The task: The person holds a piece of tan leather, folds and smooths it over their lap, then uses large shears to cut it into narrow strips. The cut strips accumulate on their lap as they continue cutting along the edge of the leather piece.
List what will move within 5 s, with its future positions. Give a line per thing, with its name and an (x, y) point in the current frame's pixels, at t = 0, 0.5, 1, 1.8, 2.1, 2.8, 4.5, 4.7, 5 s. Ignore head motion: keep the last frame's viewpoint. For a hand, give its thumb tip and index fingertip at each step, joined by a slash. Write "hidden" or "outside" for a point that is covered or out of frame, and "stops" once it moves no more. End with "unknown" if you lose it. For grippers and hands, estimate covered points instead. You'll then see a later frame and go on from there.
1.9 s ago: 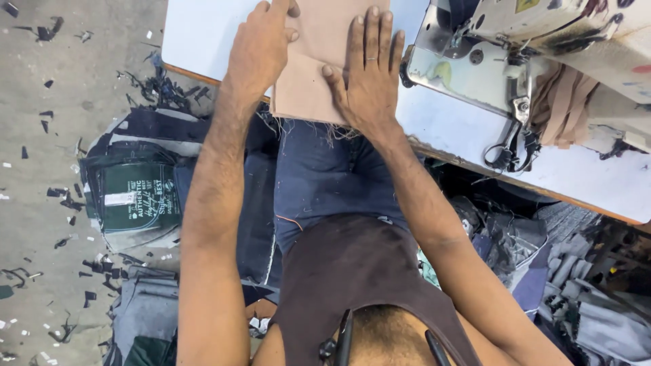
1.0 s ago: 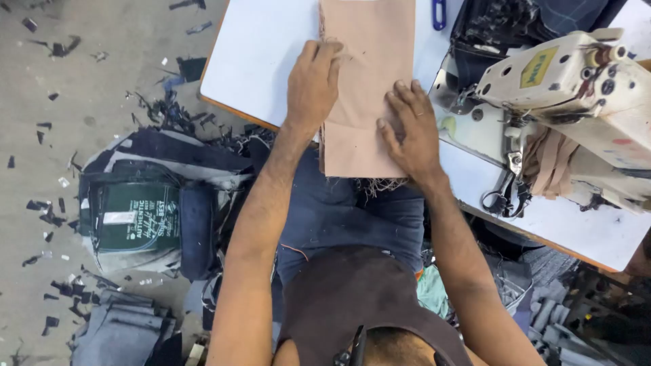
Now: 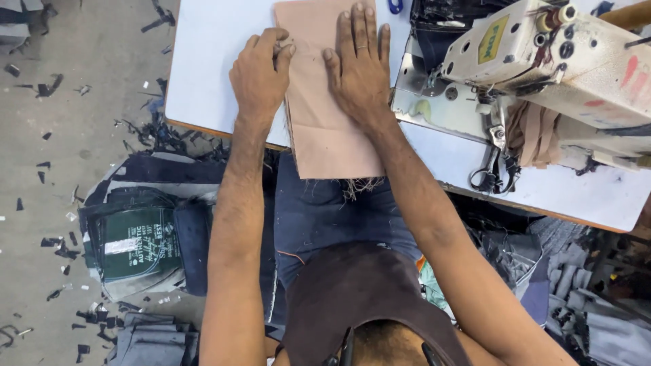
tan folded leather piece: (328, 89) (324, 97) (320, 105) (325, 97) (322, 94) (330, 103) (344, 77) (347, 76) (353, 69)
large metal shears with black handles: (497, 135) (497, 135) (497, 135) (497, 135) (497, 135) (497, 135) hidden hidden (472, 188)

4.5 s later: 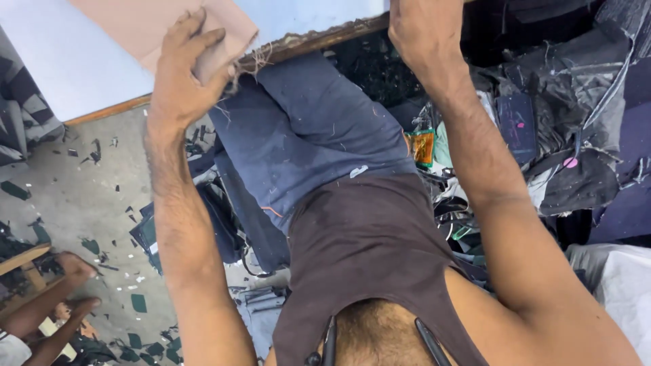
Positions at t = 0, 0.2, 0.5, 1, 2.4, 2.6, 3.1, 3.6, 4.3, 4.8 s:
tan folded leather piece: (163, 20) (161, 18) (156, 6) (178, 14) outside outside outside outside outside outside
large metal shears with black handles: hidden hidden (399, 47) (363, 110) (330, 69) (323, 67) (300, 41) (302, 49) (301, 59) (283, 23)
left hand: (230, 70)/(217, 32) (235, 75)/(222, 35) (241, 73)/(237, 44) (231, 19)/(222, 14) outside outside outside outside outside outside

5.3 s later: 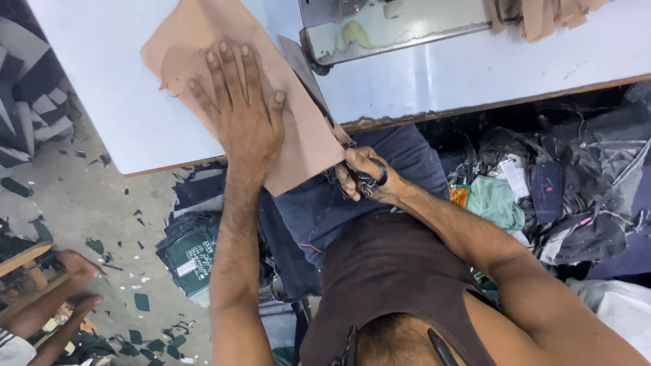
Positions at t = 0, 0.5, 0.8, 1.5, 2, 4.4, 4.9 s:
tan folded leather piece: (244, 89) (258, 106) (268, 113) (260, 122) (267, 119) (197, 109) (211, 114)
large metal shears with black handles: (328, 117) (329, 117) (333, 114) (329, 120) (328, 109) (396, 107) (247, 58)
left hand: (279, 87)/(244, 49) (270, 72)/(233, 31) (282, 86)/(244, 45) (269, 79)/(240, 41) (277, 84)/(244, 47) (257, 73)/(243, 35) (277, 147)/(236, 115)
right hand: (352, 152)/(348, 178) (363, 154)/(346, 185) (367, 145)/(323, 155) (365, 144)/(329, 164) (356, 141)/(333, 167) (396, 154)/(423, 158) (267, 103)/(299, 92)

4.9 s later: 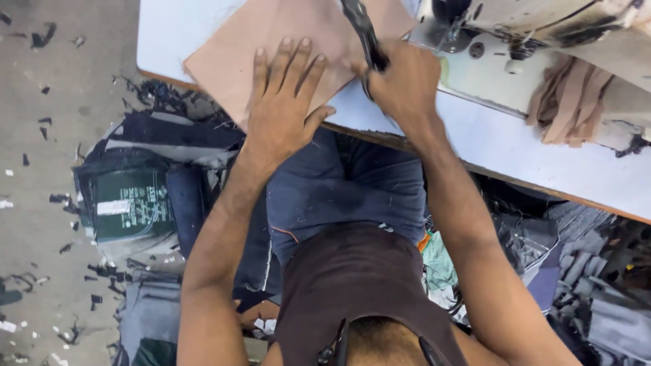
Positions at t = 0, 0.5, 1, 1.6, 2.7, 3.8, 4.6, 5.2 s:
tan folded leather piece: (295, 41) (276, 42) (272, 53) (268, 58) (279, 55) (313, 40) (339, 22) (343, 18)
large metal shears with black handles: (358, 15) (351, 18) (352, 24) (351, 23) (350, 10) (498, 139) (537, 117) (543, 105)
left hand: (333, 110)/(320, 57) (290, 110)/(293, 75) (295, 105)/(292, 87) (286, 112)/(277, 88) (256, 113)/(233, 94) (362, 47)/(375, 18) (379, 35)/outside (382, 34)/outside
right hand: (348, 66)/(378, 74) (323, 34)/(350, 18) (326, 29)/(351, 15) (325, 29)/(349, 16) (327, 28)/(351, 6) (478, 168)/(506, 173) (517, 162)/(545, 148) (495, 139)/(517, 119)

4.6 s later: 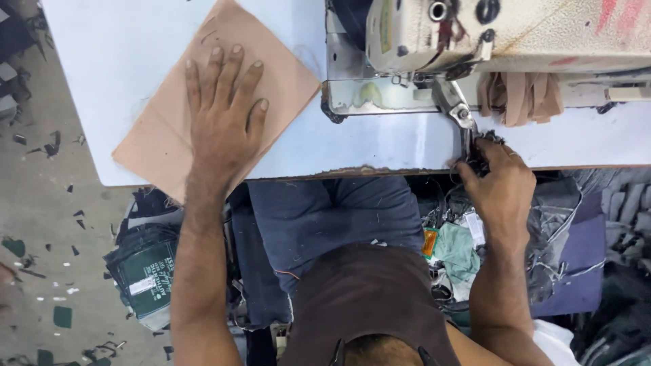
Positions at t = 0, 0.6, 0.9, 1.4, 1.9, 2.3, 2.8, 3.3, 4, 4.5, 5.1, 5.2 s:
tan folded leather piece: (216, 107) (223, 101) (208, 104) (202, 113) (212, 114) (211, 114) (207, 130) (219, 138) (151, 204) (146, 209) (218, 162) (214, 163)
large metal shears with black handles: (462, 115) (457, 105) (457, 105) (457, 105) (457, 105) (457, 105) (457, 105) (457, 105) (351, 79) (360, 192) (306, 235) (292, 234)
left hand: (262, 101)/(258, 68) (267, 98)/(260, 62) (268, 95)/(258, 57) (269, 99)/(258, 60) (283, 117)/(283, 80) (286, 113)/(281, 84) (204, 184)/(181, 177) (197, 190)/(183, 181) (172, 256)/(159, 250) (165, 259)/(158, 253) (212, 211)/(202, 197) (209, 213)/(198, 198)
right hand: (457, 166)/(481, 143) (411, 159)/(422, 136) (274, 24)/(275, 10) outside (297, 27)/(289, 18) (296, 72)/(275, 46) (298, 83)/(273, 56) (305, 90)/(278, 69) (370, 130)/(359, 103) (350, 225)/(359, 241) (312, 272)/(324, 266) (296, 271)/(307, 261)

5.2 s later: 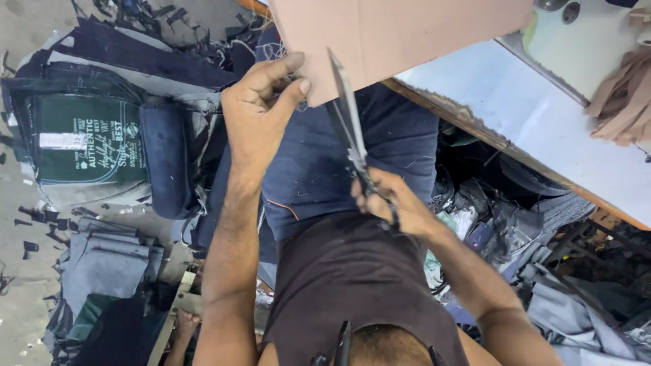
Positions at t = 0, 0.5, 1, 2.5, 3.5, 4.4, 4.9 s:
tan folded leather piece: (395, 25) (388, 20) (398, 24) outside (376, 44) stops
large metal shears with black handles: (357, 160) (331, 142) (337, 141) (321, 112) (400, 152) (439, 147) (434, 146)
narrow frayed tan strip: hidden hidden hidden (275, 39) (257, 96) (340, 199) (317, 162)
left hand: (306, 84)/(298, 55) (299, 83)/(292, 55) (307, 86)/(300, 57) (280, 25)/outside (267, 110)/(239, 65) (318, 174)/(328, 153) (304, 157)/(305, 132)
right hand: (370, 202)/(356, 195) (332, 183)/(331, 178) (335, 178)/(338, 182) (316, 142)/(327, 161) (390, 191)/(396, 194) (419, 184)/(418, 187) (418, 181)/(419, 186)

